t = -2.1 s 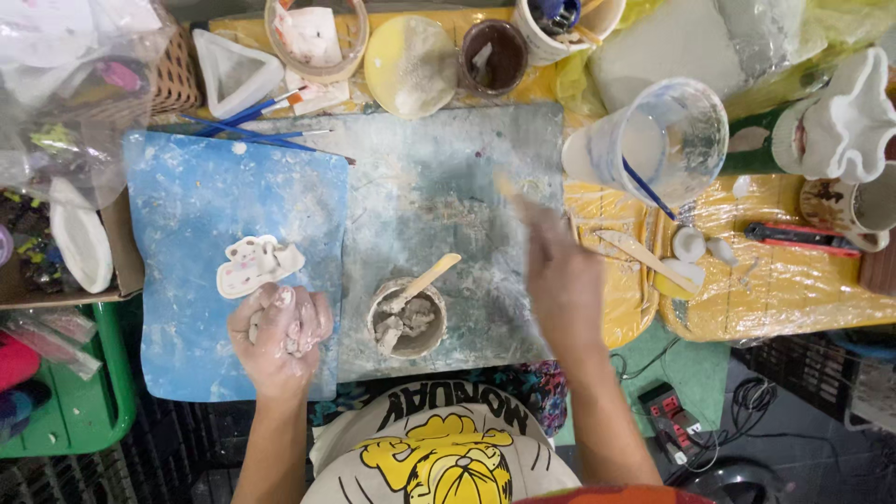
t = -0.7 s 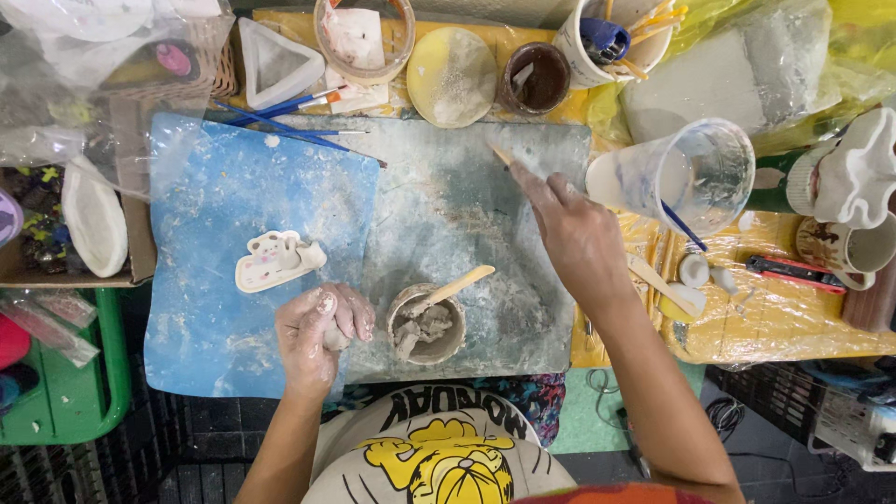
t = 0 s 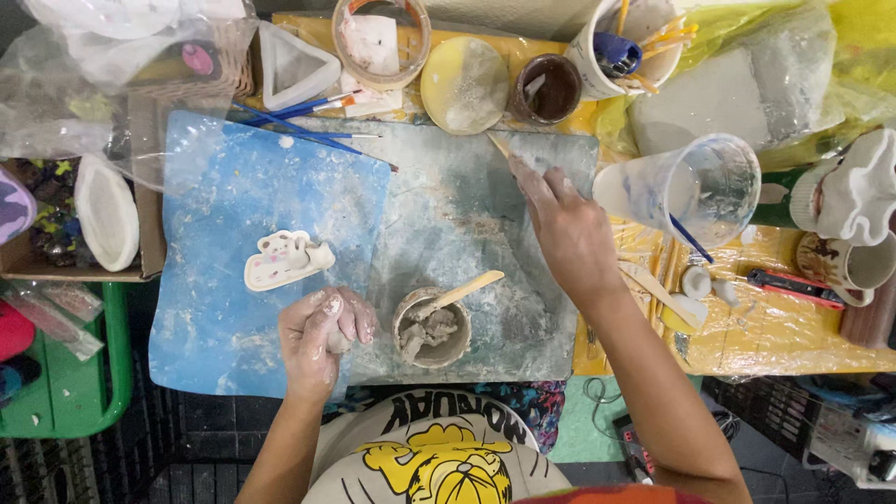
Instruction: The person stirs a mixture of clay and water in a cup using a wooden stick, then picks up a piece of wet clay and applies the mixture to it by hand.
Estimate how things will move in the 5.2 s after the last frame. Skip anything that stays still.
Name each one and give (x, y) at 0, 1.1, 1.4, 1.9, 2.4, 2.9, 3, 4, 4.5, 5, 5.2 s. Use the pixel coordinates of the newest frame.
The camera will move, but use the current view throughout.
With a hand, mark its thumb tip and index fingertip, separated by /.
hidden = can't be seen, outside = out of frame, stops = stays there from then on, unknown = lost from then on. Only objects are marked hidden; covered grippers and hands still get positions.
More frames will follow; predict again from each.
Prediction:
flat wooden stirring stick: (462, 291) (462, 291) (462, 291) (462, 291) (462, 291) (462, 291) (462, 291) (462, 291) (462, 291) (452, 292) (429, 270)
wooden modelling knife: (501, 148) (454, 214) (429, 157) (416, 212) (391, 166) (415, 222) (402, 203) (442, 229) (461, 201) (496, 227) (521, 213)
lump of grey clay: (337, 333) (321, 357) (327, 356) (333, 354) (329, 364) (329, 357) (341, 306) (396, 175) (386, 186) stops
left hand: (332, 299)/(342, 337) (347, 332)/(355, 364) (352, 332)/(352, 367) (359, 336)/(367, 357) (355, 348)/(361, 339) (352, 336)/(360, 360) (354, 281)/(369, 310) (430, 186)/(416, 165) (393, 257)/(397, 222) (452, 371)/(409, 285) (466, 348)/(395, 287)
right hand: (531, 193)/(520, 155) (527, 244)/(491, 214) (512, 181)/(482, 146) (519, 217)/(479, 196) (492, 168)/(453, 148) (509, 207)/(471, 192) (498, 187)/(458, 172) (517, 217)/(479, 203) (527, 222)/(492, 187) (551, 254)/(522, 208) (561, 246)/(537, 207)

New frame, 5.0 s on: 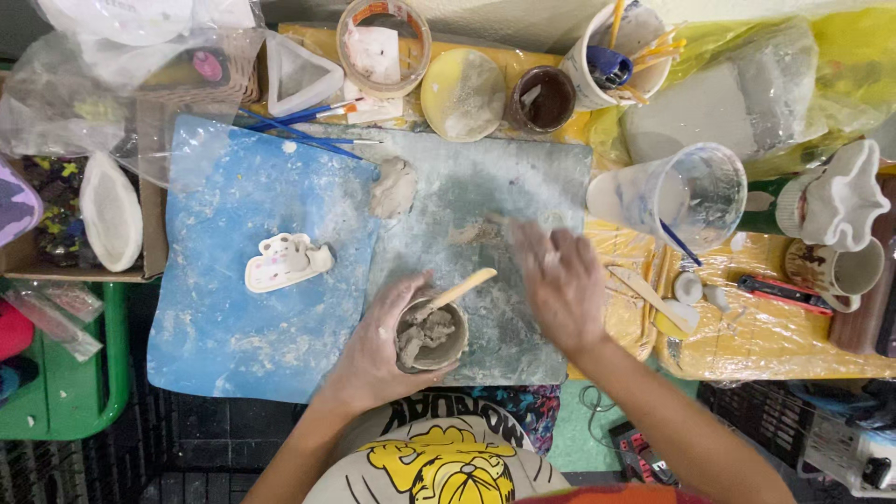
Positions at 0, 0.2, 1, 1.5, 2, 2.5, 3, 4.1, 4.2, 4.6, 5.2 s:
small cup of clay mixture: (430, 335) (430, 321) (415, 295) (413, 296) (418, 295) (416, 294) (416, 294) (417, 292) (416, 295) (412, 268) (412, 268)
flat wooden stirring stick: (456, 291) (433, 270) (377, 254) (381, 255) (389, 252) (396, 246) (401, 247) (395, 245) (395, 247) (372, 217) (372, 217)
wooden modelling knife: (507, 223) (532, 209) (514, 257) (548, 256) (485, 258) (485, 258) (485, 258) (521, 246) (530, 251) (527, 255) (523, 271)
left hand: (454, 371)/(415, 283) (468, 348)/(401, 284) (447, 317)/(372, 273) (445, 319)/(363, 278) (449, 317)/(373, 273) (448, 318)/(365, 267) (451, 322)/(372, 266) (447, 321)/(371, 266) (447, 322)/(371, 266) (472, 330)/(412, 304) (481, 269)/(465, 204)
right hand: (552, 258)/(524, 212) (561, 250)/(540, 211) (514, 282)/(514, 263) (539, 262)/(560, 239) (453, 237)/(482, 229) (467, 262)/(468, 241) (450, 311)/(425, 289) (534, 270)/(537, 238) (546, 263)/(559, 256) (542, 282)/(554, 270) (517, 285)/(519, 265)

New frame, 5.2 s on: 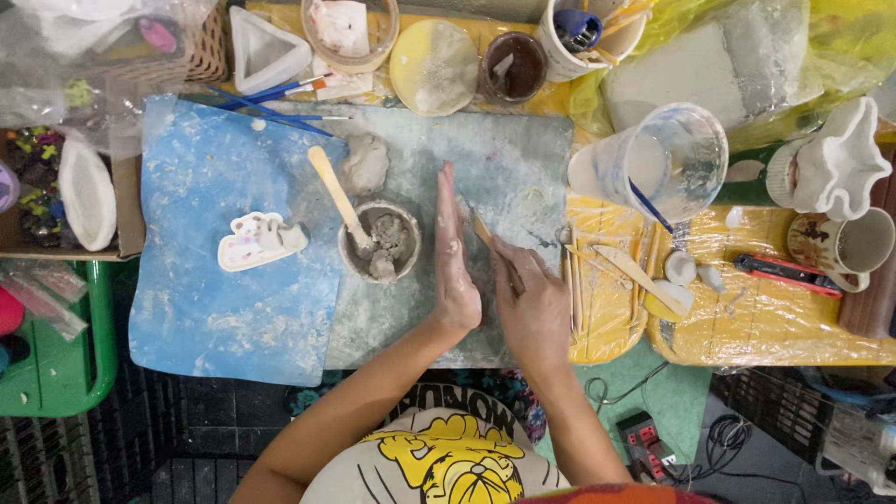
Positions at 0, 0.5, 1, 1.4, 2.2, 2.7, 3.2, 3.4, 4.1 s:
wooden modelling knife: (483, 232) (488, 228) (384, 242) (382, 254) (387, 261) (462, 194) (501, 207) (489, 219) (473, 239)
left hand: (453, 238)/(441, 174) (451, 238)/(446, 172) (333, 281)/(332, 194) (295, 280)/(319, 198) (312, 298)/(320, 204) (434, 298)/(448, 218) (436, 228)/(435, 162) (446, 226)/(449, 164) (418, 246)/(435, 174)
right hand: (498, 258)/(499, 237) (490, 266)/(492, 245) (437, 291)/(426, 263) (442, 291)/(431, 266) (435, 305)/(428, 278) (507, 229)/(488, 192) (525, 244)/(521, 222) (509, 261)/(506, 238) (490, 280)/(488, 255)

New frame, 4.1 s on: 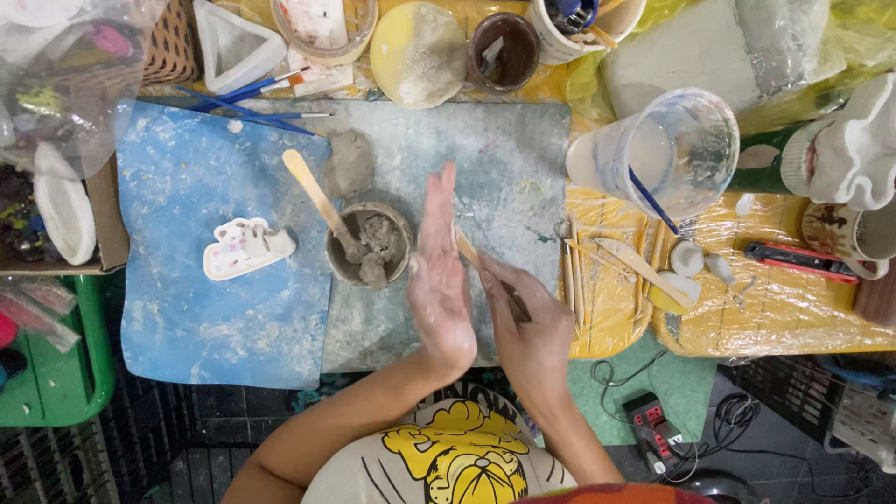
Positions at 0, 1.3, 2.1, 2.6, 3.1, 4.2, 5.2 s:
small cup of clay mixture: (370, 245) (370, 245) (370, 245) (370, 245) (370, 245) (399, 249) (453, 294)
flat wooden stirring stick: (318, 199) (318, 199) (318, 199) (318, 199) (318, 199) (350, 203) (480, 344)
wooden modelling knife: (470, 252) (469, 220) (477, 235) (469, 249) (454, 272) (497, 229) (503, 232)
left hand: (414, 257)/(432, 179) (279, 307)/(316, 212) (433, 272)/(438, 204) (437, 252)/(444, 188) (393, 307)/(410, 216) (428, 289)/(318, 234) (454, 338)/(426, 255)
right hand: (492, 284)/(490, 259) (500, 255)/(490, 230) (508, 273)/(488, 242) (490, 281)/(487, 260) (485, 307)/(481, 280) (520, 260)/(515, 238) (481, 358)/(480, 342)

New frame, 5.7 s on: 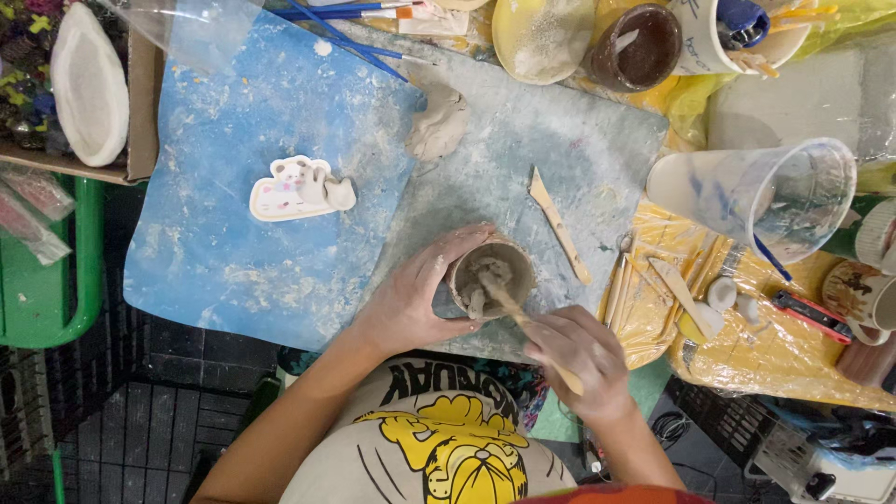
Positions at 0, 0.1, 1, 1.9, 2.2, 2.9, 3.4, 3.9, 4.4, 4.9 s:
flat wooden stirring stick: (526, 328) (525, 317) (533, 315) (522, 311) (525, 315) (521, 313) (502, 300) (501, 288) (513, 298) (519, 298)
right hand: (511, 341)/(523, 321) (519, 337)/(537, 321) (552, 326)/(560, 315) (522, 311)/(529, 303) (522, 308)/(528, 300) (522, 311)/(527, 300) (555, 347)/(530, 305) (531, 327)/(520, 290) (550, 328)/(523, 295) (560, 334)/(525, 288)

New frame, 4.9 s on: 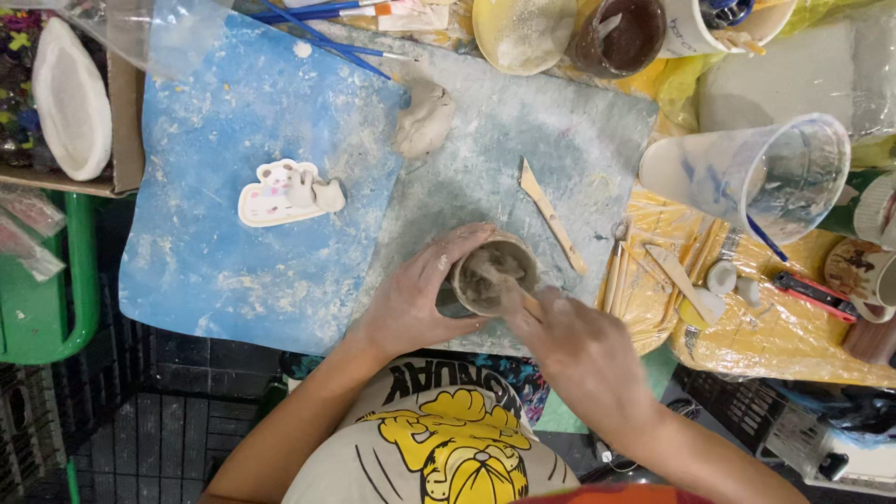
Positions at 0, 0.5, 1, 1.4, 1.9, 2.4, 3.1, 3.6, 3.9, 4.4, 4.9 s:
flat wooden stirring stick: (514, 291) (531, 273) (519, 282) (516, 299) (517, 288) (549, 307) (584, 333) (589, 300) (554, 326) (507, 327) (533, 335)
right hand: (555, 325)/(518, 281) (555, 297)/(532, 271) (569, 310)/(540, 268) (541, 305)/(546, 289) (533, 301)/(555, 286) (562, 321)/(560, 302) (639, 346)/(602, 343) (612, 324)/(616, 306) (569, 329)/(556, 324) (512, 386)/(525, 357) (532, 365)/(539, 349)

